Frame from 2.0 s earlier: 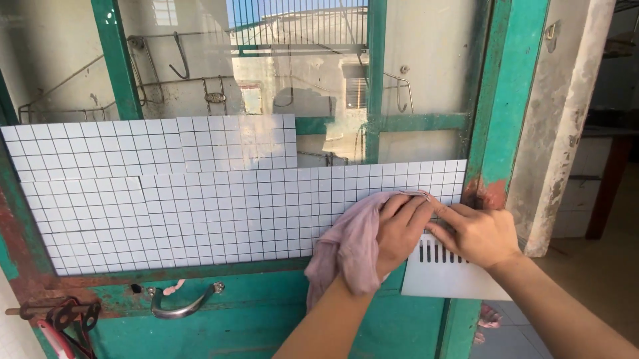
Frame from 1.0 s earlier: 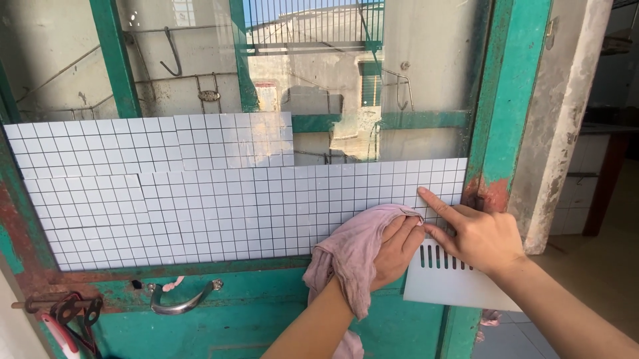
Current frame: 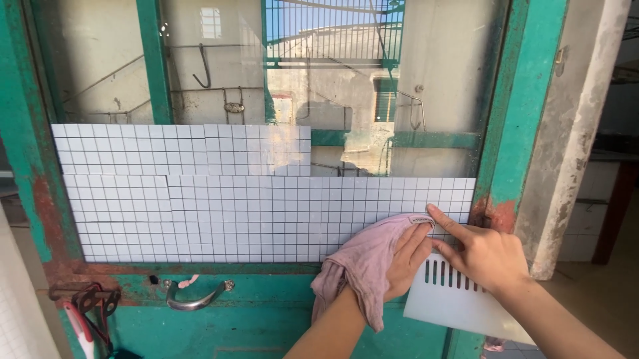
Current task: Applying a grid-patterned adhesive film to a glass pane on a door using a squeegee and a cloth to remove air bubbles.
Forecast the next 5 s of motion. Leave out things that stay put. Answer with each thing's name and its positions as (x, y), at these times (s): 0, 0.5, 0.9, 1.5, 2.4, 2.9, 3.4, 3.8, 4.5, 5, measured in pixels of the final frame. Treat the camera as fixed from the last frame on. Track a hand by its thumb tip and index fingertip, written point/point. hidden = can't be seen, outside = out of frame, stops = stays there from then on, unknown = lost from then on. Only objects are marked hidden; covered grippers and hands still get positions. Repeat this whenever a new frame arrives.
pink cloth: (359, 261) (358, 264) (358, 266) (335, 265) (241, 272) (235, 268) (233, 264) (237, 262) (244, 261) (254, 266)
white slotted plastic squeegee: (461, 299) (461, 301) (462, 302) (465, 304) (461, 306) (460, 303) (459, 302) (421, 302) (375, 301) (375, 299)
left hand: (416, 256)/(429, 239) (416, 254)/(426, 242) (408, 259)/(435, 241) (389, 266)/(401, 243) (296, 273)/(312, 250) (298, 266)/(308, 235) (302, 274)/(310, 237) (311, 268)/(321, 234) (316, 263)/(320, 235) (310, 286)/(329, 269)
right hand: (433, 248)/(433, 208) (433, 248)/(434, 208) (434, 247)/(433, 208) (429, 248)/(435, 209) (427, 253)/(431, 212) (426, 253)/(431, 212) (422, 251)/(427, 211) (375, 258)/(371, 218) (335, 255)/(341, 208) (336, 260)/(334, 206)

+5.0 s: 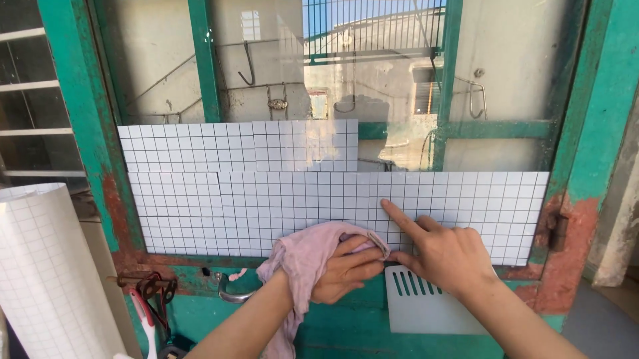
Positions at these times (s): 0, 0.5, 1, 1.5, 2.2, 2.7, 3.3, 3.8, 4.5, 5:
white slotted plastic squeegee: (435, 302) (435, 307) (436, 309) (435, 309) (437, 289) (438, 274) (431, 268) (478, 280) (481, 274) (483, 265)
left hand: (361, 283)/(381, 267) (372, 287)/(381, 248) (372, 286)/(380, 248) (369, 285)/(380, 254) (362, 245)/(360, 219) stops
right hand: (390, 259)/(387, 201) (388, 259)/(387, 201) (388, 259)/(386, 202) (387, 258)/(385, 201) outside (403, 308)/(381, 287) (389, 304)/(371, 272) (439, 310)/(416, 279) (443, 304)/(421, 275) (447, 296)/(422, 272)

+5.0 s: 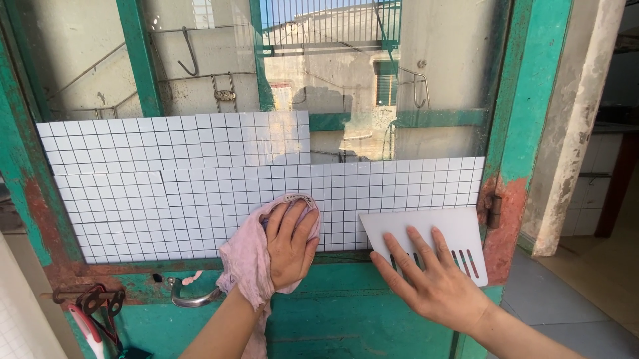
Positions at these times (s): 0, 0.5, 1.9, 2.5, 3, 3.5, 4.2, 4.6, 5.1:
white slotted plastic squeegee: (426, 245) (425, 244) (417, 286) (418, 222) (419, 221) (414, 229) (430, 238) (422, 202) (425, 196)
right hand: (397, 278)/(373, 257) (398, 278)/(373, 258) outside/(361, 302) (424, 224)/(417, 221) (433, 228)/(444, 219) (419, 231)/(442, 213) (474, 266)/(389, 230) (442, 231)/(384, 191) (444, 223)/(388, 186)

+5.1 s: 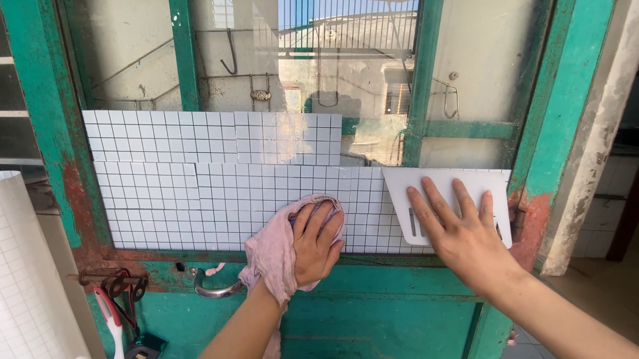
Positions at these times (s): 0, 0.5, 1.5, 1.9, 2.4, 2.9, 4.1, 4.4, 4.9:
pink cloth: (274, 251) (274, 250) (289, 220) (417, 200) (381, 252) (354, 248) hidden hidden hidden
white slotted plastic squeegee: (449, 205) (446, 217) (448, 206) (490, 212) (459, 202) (444, 209) (438, 213) (359, 269) (348, 227)
left hand: (340, 242)/(342, 216) (339, 238)/(342, 213) (367, 210)/(375, 176) (491, 206)/(492, 178) (435, 205)/(425, 172) (353, 208)/(359, 181) (286, 210)/(275, 166) (293, 202)/(276, 152) (297, 194)/(285, 144)
right hand: (466, 234)/(414, 193) (445, 238)/(409, 207) (432, 226)/(409, 195) (425, 227)/(416, 213) (432, 233)/(418, 207) (436, 232)/(407, 197) (427, 240)/(397, 212) (341, 321)/(334, 277) (321, 214)/(323, 154)

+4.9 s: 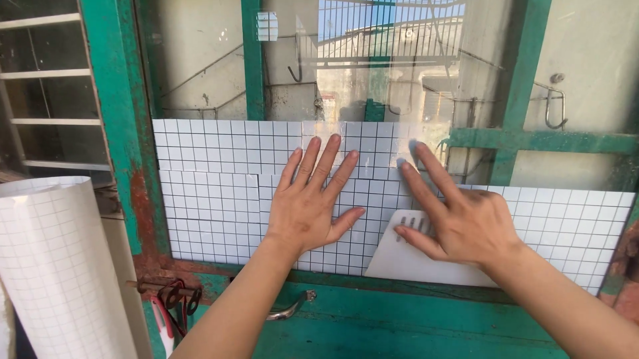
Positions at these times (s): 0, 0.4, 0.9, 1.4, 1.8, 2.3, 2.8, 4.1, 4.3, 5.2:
white slotted plastic squeegee: (429, 251) (418, 246) (415, 249) (414, 247) (414, 247) (415, 247) (419, 248) (416, 252) (413, 256) (419, 210)
left hand: (364, 209)/(356, 153) (363, 209)/(354, 153) (361, 207)/(352, 152) (361, 208)/(351, 152) (361, 208)/(352, 153) (362, 209)/(352, 153) (352, 201)/(330, 146) (316, 239)/(296, 190) (316, 239)/(295, 191) (306, 228)/(296, 193)
right hand: (394, 234)/(401, 166) (387, 217)/(393, 167) (384, 217)/(390, 168) (385, 217)/(391, 168) (385, 218)/(391, 169) (386, 218)/(394, 169) (393, 223)/(398, 173) (392, 224)/(396, 173) (388, 244)/(379, 186) (392, 192)/(428, 188)

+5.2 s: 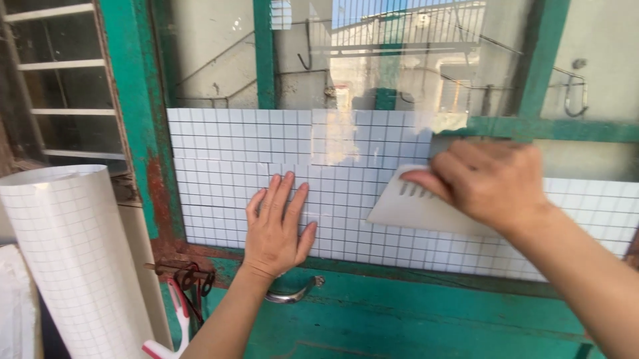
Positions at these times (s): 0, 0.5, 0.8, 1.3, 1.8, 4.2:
white slotted plastic squeegee: (435, 203) (426, 246) (433, 240) (445, 245) (458, 251) (530, 268)
small grid film piece: (371, 140) (371, 140) (371, 140) (371, 140) (366, 145) outside
left hand: (315, 222)/(305, 186) (314, 225)/(306, 186) (312, 223)/(302, 188) (374, 142)/(358, 91) (347, 151)/(362, 118) outside
right hand: (407, 185)/(445, 180) (398, 219)/(422, 210) (403, 238)/(415, 220) (421, 262)/(447, 207) (430, 281)/(444, 230) unknown

